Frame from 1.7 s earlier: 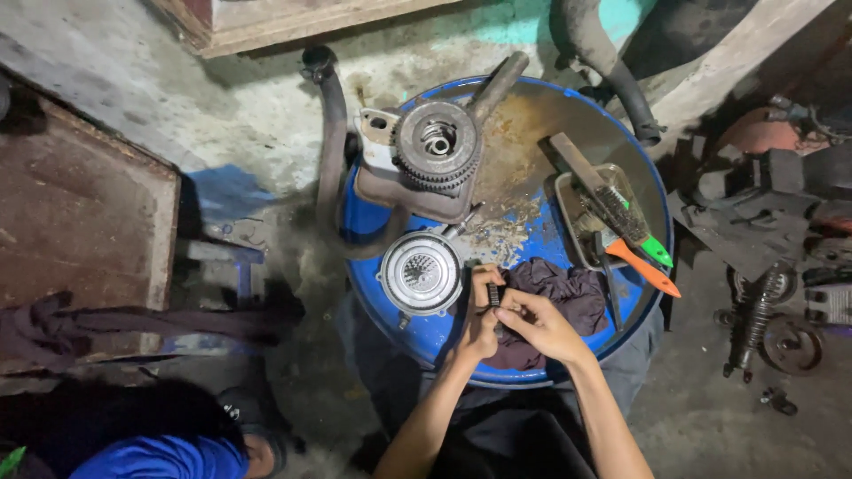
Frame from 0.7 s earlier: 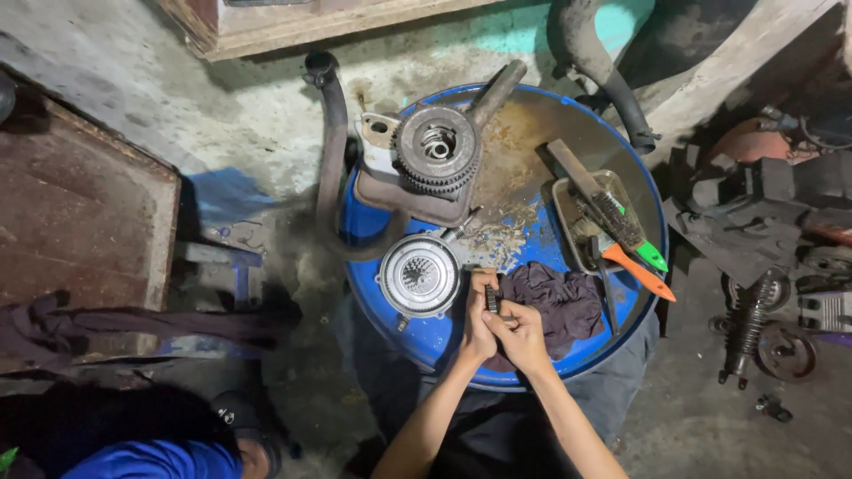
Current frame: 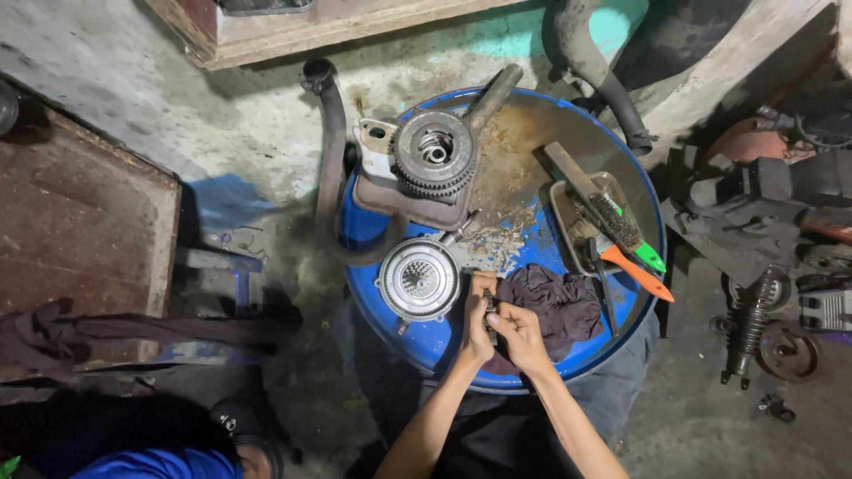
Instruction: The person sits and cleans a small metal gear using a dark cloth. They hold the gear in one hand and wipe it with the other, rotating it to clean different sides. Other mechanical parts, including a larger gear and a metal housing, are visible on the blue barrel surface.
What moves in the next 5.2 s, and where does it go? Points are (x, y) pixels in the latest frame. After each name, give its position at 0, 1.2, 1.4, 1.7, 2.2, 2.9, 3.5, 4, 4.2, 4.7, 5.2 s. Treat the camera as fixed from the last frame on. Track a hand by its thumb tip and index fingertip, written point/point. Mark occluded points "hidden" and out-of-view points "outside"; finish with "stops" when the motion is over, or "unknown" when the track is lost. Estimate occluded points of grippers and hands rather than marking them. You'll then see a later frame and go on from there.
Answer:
small dark metal gear: (491, 309) (494, 299) (503, 297) (505, 300) (498, 298) (504, 281) (502, 276) stops
left hand: (479, 297)/(495, 298) (470, 302)/(500, 288) (523, 305)/(509, 268) (536, 332)/(514, 270) (511, 325)/(507, 278) (494, 288)/(516, 253) (486, 270)/(511, 247) (480, 269)/(503, 245) (482, 269)/(501, 246) (481, 269)/(501, 246) (488, 268)/(506, 229)
right hand: (488, 314)/(502, 335) (493, 314)/(504, 337) (510, 306)/(513, 331) (506, 303)/(516, 324) (496, 307)/(508, 329) (512, 276)/(513, 304) (515, 257)/(514, 288) (492, 266)/(510, 292) (497, 261)/(507, 291) (505, 264)/(505, 290) (518, 276)/(517, 288)

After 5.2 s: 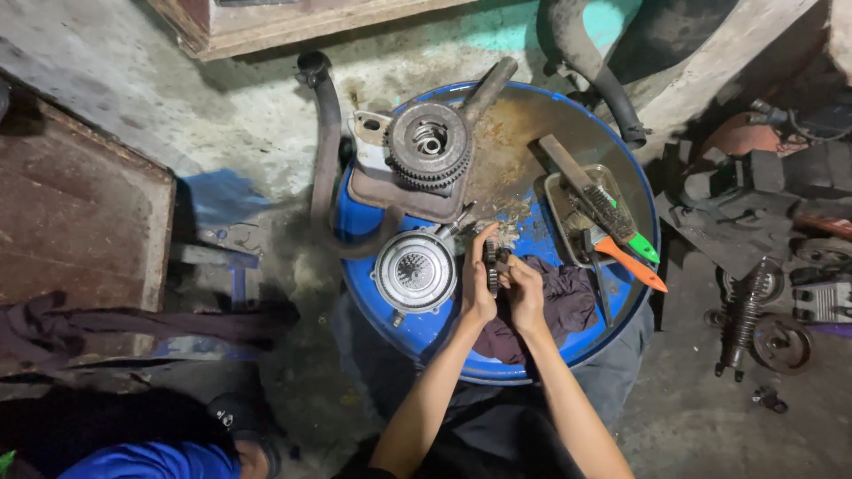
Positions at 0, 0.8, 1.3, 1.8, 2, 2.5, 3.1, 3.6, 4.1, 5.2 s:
left hand: (480, 259)/(498, 220) (486, 256)/(496, 218) (484, 256)/(499, 232) (496, 261)/(498, 232) (494, 264)/(492, 233) (487, 270)/(496, 230) (503, 275)/(495, 229) (493, 270)/(492, 233) (490, 270)/(492, 237) (485, 265)/(489, 236)
right hand: (511, 268)/(510, 280) (497, 262)/(505, 290) (503, 264)/(496, 282) (506, 262)/(505, 285) (507, 261)/(507, 283) (504, 270)/(504, 264) (497, 277)/(494, 272) (495, 275)/(499, 267) (489, 277)/(498, 269) (485, 274)/(491, 263)

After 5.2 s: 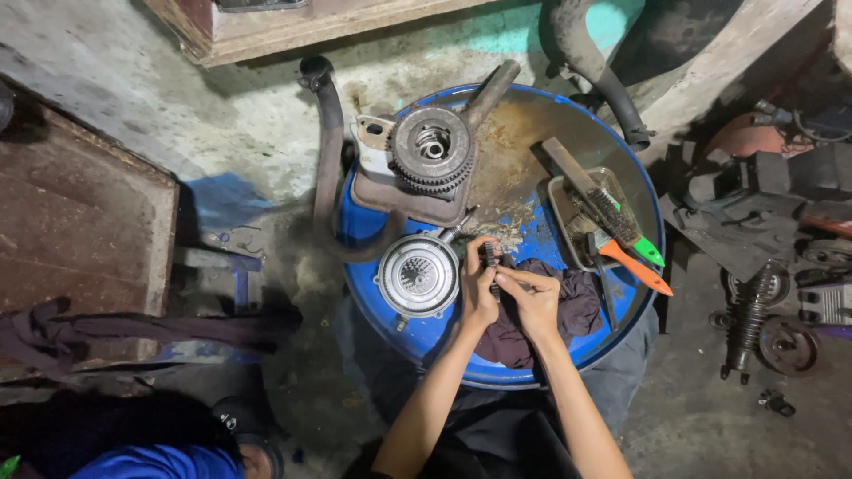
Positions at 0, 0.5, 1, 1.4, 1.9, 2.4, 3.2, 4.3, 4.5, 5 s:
right hand: (489, 277)/(496, 266) (522, 264)/(517, 265) (511, 269)/(513, 260) (515, 275)/(515, 269) (507, 278)/(509, 272) (502, 281)/(508, 273) (503, 277)/(507, 274) (503, 280)/(506, 275) (510, 276)/(512, 271) (516, 274)/(520, 269)

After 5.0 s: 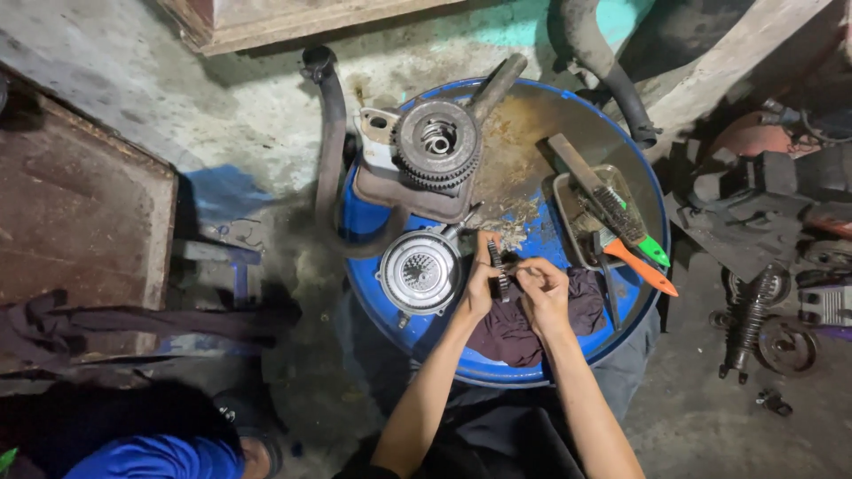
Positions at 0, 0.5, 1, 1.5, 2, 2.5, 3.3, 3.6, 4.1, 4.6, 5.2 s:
left hand: (497, 272)/(499, 247) (507, 265)/(504, 253) (505, 275)/(502, 247) (505, 275)/(502, 248) (505, 276)/(502, 249) (502, 274)/(500, 246) (508, 275)/(506, 251) (512, 274)/(506, 253) (515, 270)/(508, 252) stops

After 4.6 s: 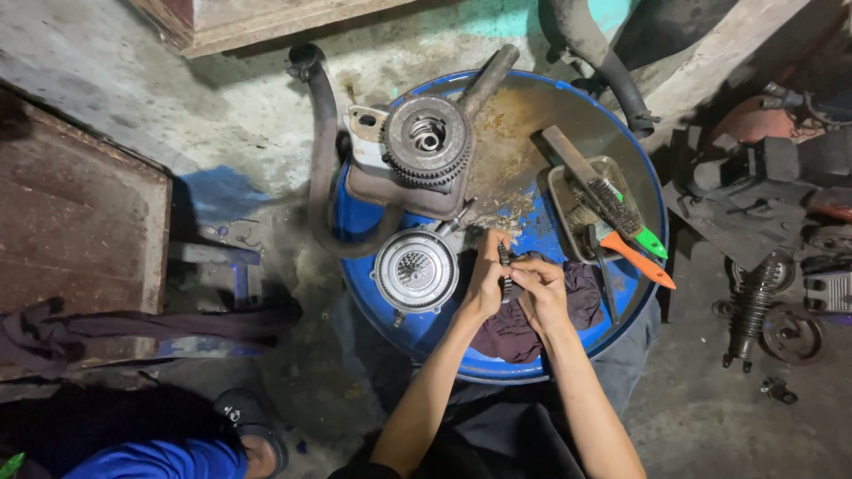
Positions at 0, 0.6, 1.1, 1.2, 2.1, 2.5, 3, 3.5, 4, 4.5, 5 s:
small dark metal gear: (505, 270) (500, 263) (497, 269) (496, 270) (487, 269) (493, 273) stops
left hand: (510, 267)/(506, 250) (511, 265)/(503, 252) (518, 282)/(505, 250) (516, 283)/(504, 250) (506, 286)/(502, 249) (512, 292)/(508, 252) (514, 293)/(512, 253) (512, 289)/(509, 252) (515, 288)/(510, 251) stops
right hand: (512, 273)/(513, 265) (521, 266)/(517, 262) (512, 261)/(509, 255) (521, 260)/(514, 257) (551, 260)/(550, 259) (510, 272)/(505, 267) (510, 267)/(509, 261) stops

